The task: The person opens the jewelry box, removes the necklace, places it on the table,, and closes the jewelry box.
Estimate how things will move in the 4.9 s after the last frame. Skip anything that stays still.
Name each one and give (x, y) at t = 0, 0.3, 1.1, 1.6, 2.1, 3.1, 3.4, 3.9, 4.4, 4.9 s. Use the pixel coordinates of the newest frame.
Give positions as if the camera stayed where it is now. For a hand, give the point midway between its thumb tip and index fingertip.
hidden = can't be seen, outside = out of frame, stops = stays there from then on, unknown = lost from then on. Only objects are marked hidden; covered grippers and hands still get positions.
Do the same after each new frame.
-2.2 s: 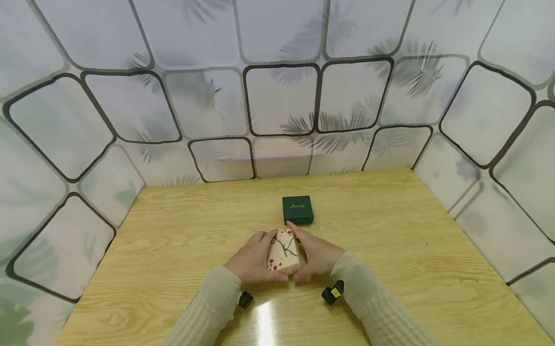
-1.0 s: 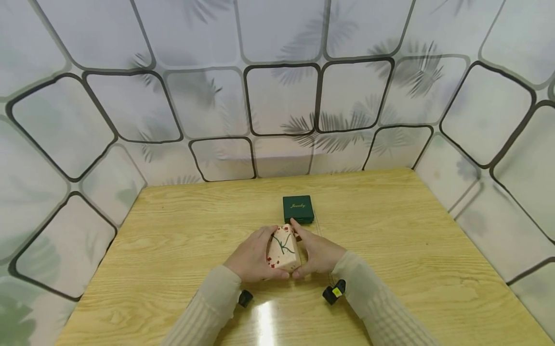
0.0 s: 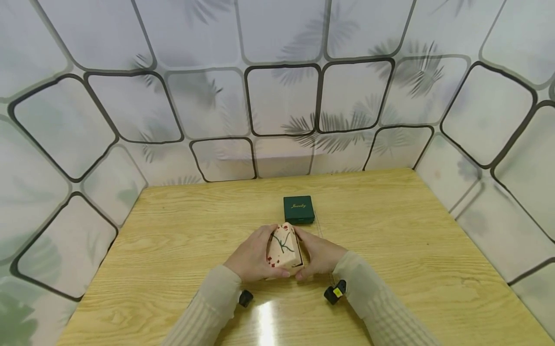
cream floral box lid: (284, 246) (282, 245) (268, 231) (255, 227) (237, 225) (213, 235) (213, 236) (215, 235) (206, 239) (206, 239)
cream box base with black insert: (291, 267) (291, 267) (287, 258) (284, 256) stops
left hand: (283, 247) (283, 246) (268, 233) (255, 226) (237, 224) (214, 234) (214, 234) (217, 231) (265, 241) (274, 252)

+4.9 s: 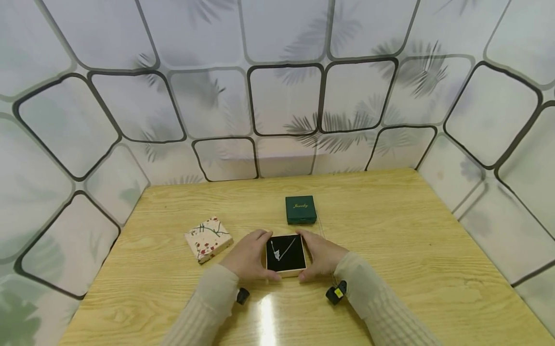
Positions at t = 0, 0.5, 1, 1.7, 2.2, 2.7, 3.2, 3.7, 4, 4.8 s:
left hand: (276, 252) (278, 254) (279, 255) (279, 256) (279, 256) (279, 256) (279, 256) (278, 256) (276, 256) (268, 243)
right hand: (296, 252) (296, 251) (291, 247) (284, 240) (281, 240) stops

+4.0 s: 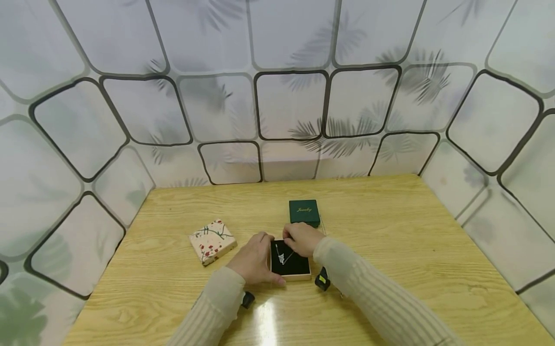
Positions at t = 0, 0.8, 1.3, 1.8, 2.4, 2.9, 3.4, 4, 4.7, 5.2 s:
left hand: (280, 258) (271, 245) (269, 244) (269, 244) (269, 243) (270, 241) (279, 248) (275, 259) stops
right hand: (284, 240) (283, 242) (282, 243) (282, 257) (286, 261) (286, 261) (286, 262) (284, 252) stops

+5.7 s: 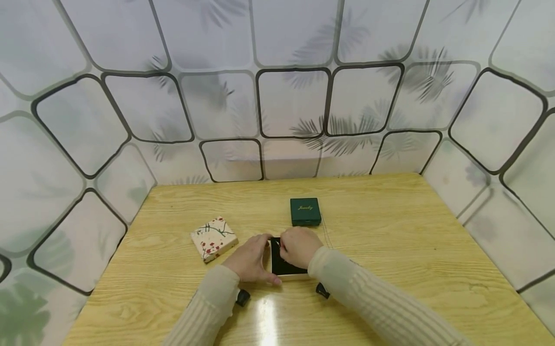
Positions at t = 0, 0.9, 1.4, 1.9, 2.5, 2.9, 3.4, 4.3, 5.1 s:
silver pendant necklace: (281, 246) (284, 245) (285, 246) (285, 240) (288, 235) (294, 234) (299, 227) (316, 216) (322, 210)
right hand: (284, 249) (281, 236) (278, 232) (278, 227) (284, 221) (291, 218) (300, 214) (317, 197) (326, 187)

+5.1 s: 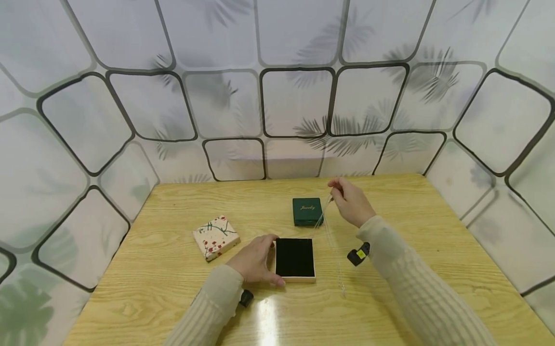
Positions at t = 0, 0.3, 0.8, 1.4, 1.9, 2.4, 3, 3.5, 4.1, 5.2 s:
cream box base with black insert: (295, 259) (295, 259) (293, 259) (292, 259) (288, 258) (277, 255) (269, 255) (268, 255) (265, 255) (262, 255)
silver pendant necklace: (324, 210) (327, 207) (332, 200) (347, 190) (332, 198) (337, 209) (310, 209) (290, 201) (283, 196) (279, 199)
right hand: (329, 187) (333, 183) (340, 175) (348, 169) (341, 172) (327, 179) (304, 188) (295, 178) (281, 170) (275, 184)

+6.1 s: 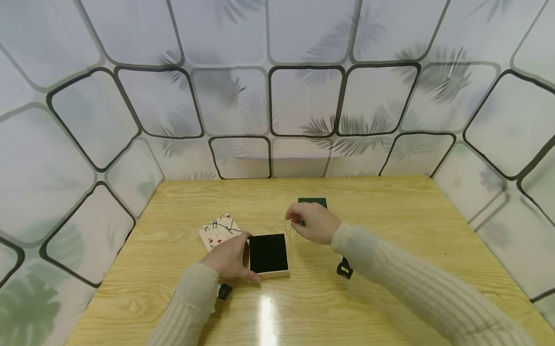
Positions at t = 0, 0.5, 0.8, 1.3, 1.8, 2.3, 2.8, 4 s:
silver pendant necklace: (289, 229) (289, 231) (289, 235) (291, 237) (293, 251) stops
right hand: (290, 223) (291, 247) (292, 258) (293, 267) (296, 254) (285, 242) (278, 250) (281, 250)

